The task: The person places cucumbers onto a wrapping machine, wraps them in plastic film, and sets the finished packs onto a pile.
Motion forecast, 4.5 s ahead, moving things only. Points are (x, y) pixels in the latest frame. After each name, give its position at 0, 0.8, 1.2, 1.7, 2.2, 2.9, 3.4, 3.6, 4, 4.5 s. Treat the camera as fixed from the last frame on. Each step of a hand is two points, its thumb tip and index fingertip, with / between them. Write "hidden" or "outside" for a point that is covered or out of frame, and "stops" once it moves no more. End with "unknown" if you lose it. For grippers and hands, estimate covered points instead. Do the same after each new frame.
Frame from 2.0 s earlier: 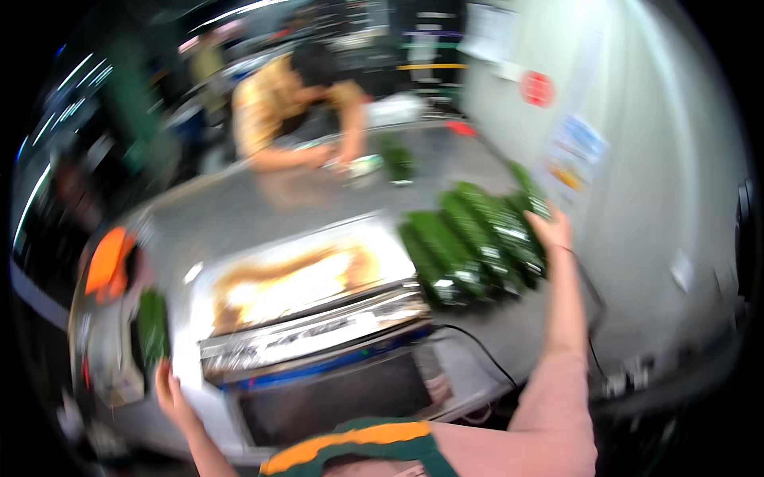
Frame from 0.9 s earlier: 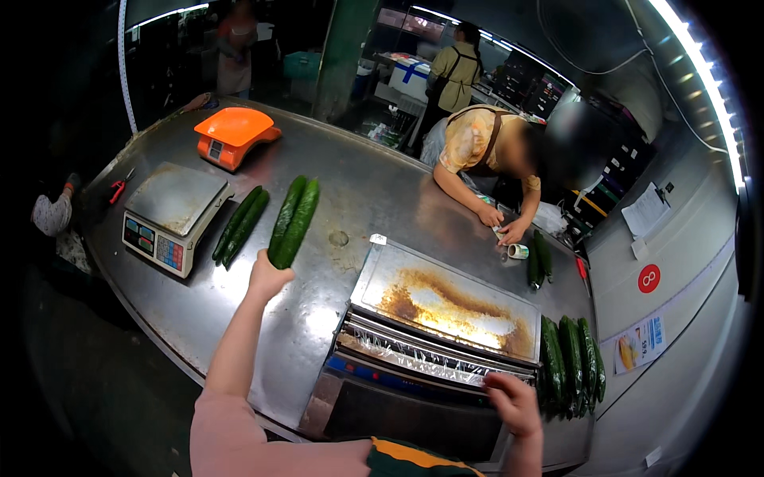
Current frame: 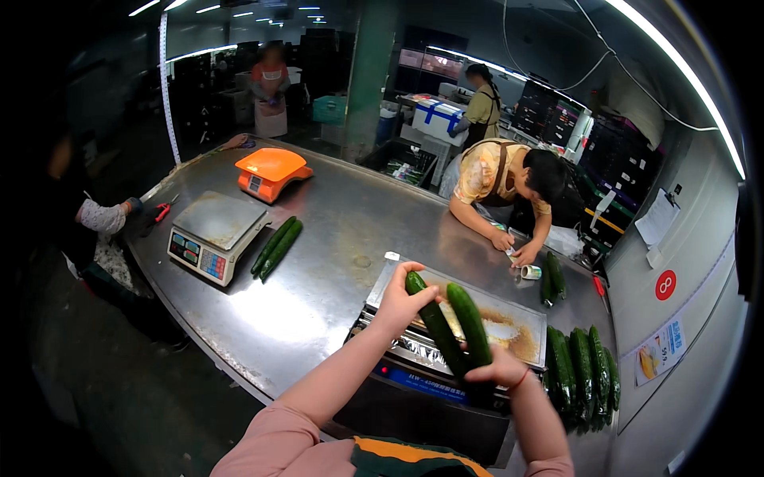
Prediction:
pair of green cucumbers: (456, 329) (467, 311) (463, 323) (462, 325) (466, 328) (466, 328) (461, 328) (462, 329) (461, 347) (405, 413)
clear plastic wrapping film: (424, 354) (424, 354) (424, 354) (424, 354) (454, 359) (472, 347) (466, 323) (466, 325) (463, 347) (455, 363)
left hand: (435, 287)/(422, 262) (442, 313)/(440, 301) (445, 314)/(444, 288) (437, 321)/(438, 292) (354, 320)/(344, 323) (358, 291)/(357, 304) (422, 325)/(427, 295) (426, 335)/(432, 298) (428, 355)/(420, 331) (354, 369)/(377, 369)
right hand: (467, 377)/(459, 352) (498, 310)/(496, 299) (487, 326)/(484, 317) (494, 330)/(495, 318) (538, 375)/(541, 388) (559, 356)/(551, 361) (503, 345)/(510, 334) (488, 357)/(505, 322) (486, 381)/(501, 348) (433, 449)/(452, 418)

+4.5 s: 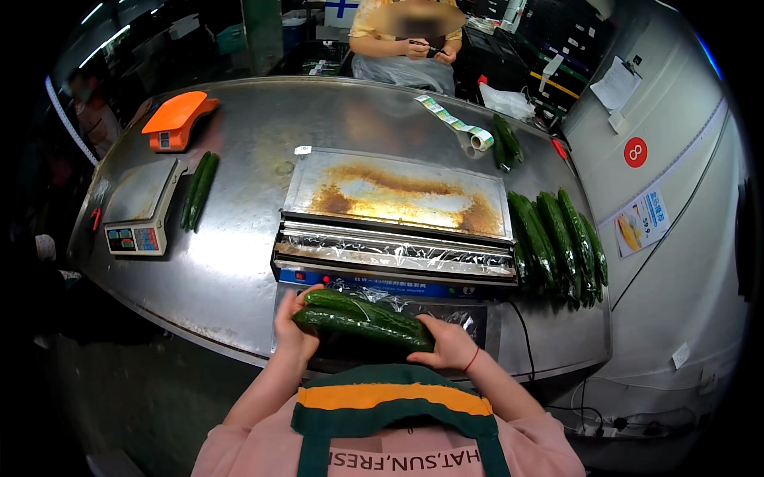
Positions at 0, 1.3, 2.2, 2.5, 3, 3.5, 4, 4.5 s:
pair of green cucumbers: (363, 323) (371, 287) (401, 249) (402, 243) (439, 279) (594, 213) (595, 234) (597, 241)
pair of slender green cucumbers: (199, 191) (199, 191) (199, 191) (199, 191) (199, 191) (199, 191) (204, 187) (215, 173)
left hand: (293, 290)/(318, 283) (368, 360)/(377, 341) (376, 292)/(402, 252) (370, 252)/(402, 247) (388, 301)/(413, 247) (218, 245)/(207, 225) (207, 220)/(185, 208) (222, 209)/(217, 206)
right hand: (408, 357)/(418, 316) (426, 316)/(436, 281) (413, 292)/(441, 238) (410, 320)/(430, 264) (463, 298)/(464, 253) (590, 244)/(605, 232) (589, 287)/(595, 280) (427, 283)/(424, 267)

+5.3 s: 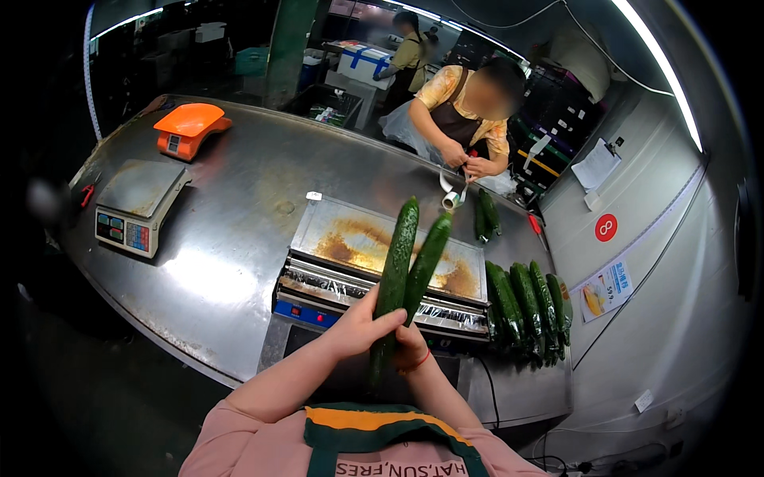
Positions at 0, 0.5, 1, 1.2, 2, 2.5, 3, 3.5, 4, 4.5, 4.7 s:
pair of slender green cucumbers: (408, 277) (397, 238) (393, 265) (389, 266) (397, 269) (397, 269) (401, 272) (400, 321) (337, 352) (353, 322) (360, 347)
clear plastic wrapping film: (358, 296) (358, 296) (358, 296) (358, 296) (381, 305) (401, 235) (401, 271) (399, 322) (397, 304) stops
left hand: (397, 315)/(397, 280) (280, 234)/(286, 220) (350, 258)/(339, 222) (351, 258)/(345, 229) (299, 278)/(293, 280) (307, 189)/(313, 197) (365, 278)/(367, 241) (366, 329)/(354, 301) (271, 307)/(299, 299) (357, 395)/(365, 378) (342, 359)/(379, 317)
right hand: (404, 319)/(382, 298) (431, 271)/(432, 252) (440, 276)/(444, 259) (435, 278)/(442, 265) (464, 316)/(468, 324) (489, 247)/(482, 249) (437, 300)/(447, 262) (446, 342)/(446, 316) (376, 393)/(393, 356) (392, 362)/(420, 326) (396, 368)/(412, 336)

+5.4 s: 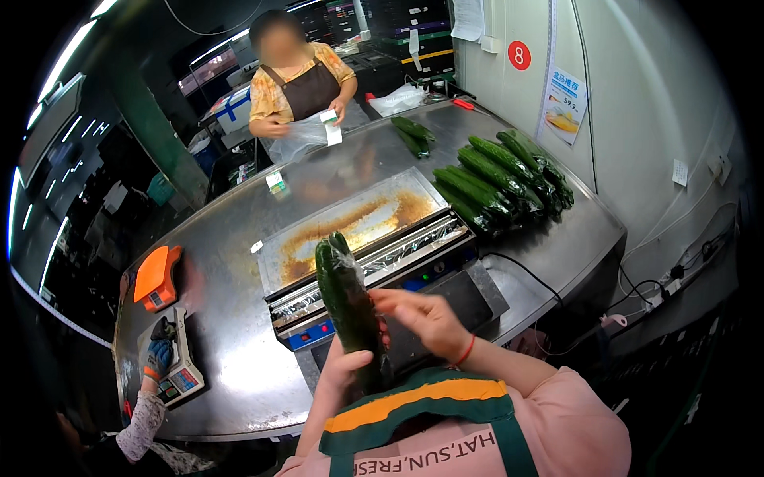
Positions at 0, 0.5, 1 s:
pair of slender green cucumbers: (350, 312) (335, 334) (387, 328)
left hand: (374, 355)/(373, 311) (340, 354)/(357, 321) (372, 364)/(357, 316)
right hand: (403, 297)/(381, 291) (359, 370)/(343, 325) (419, 331)/(391, 296)

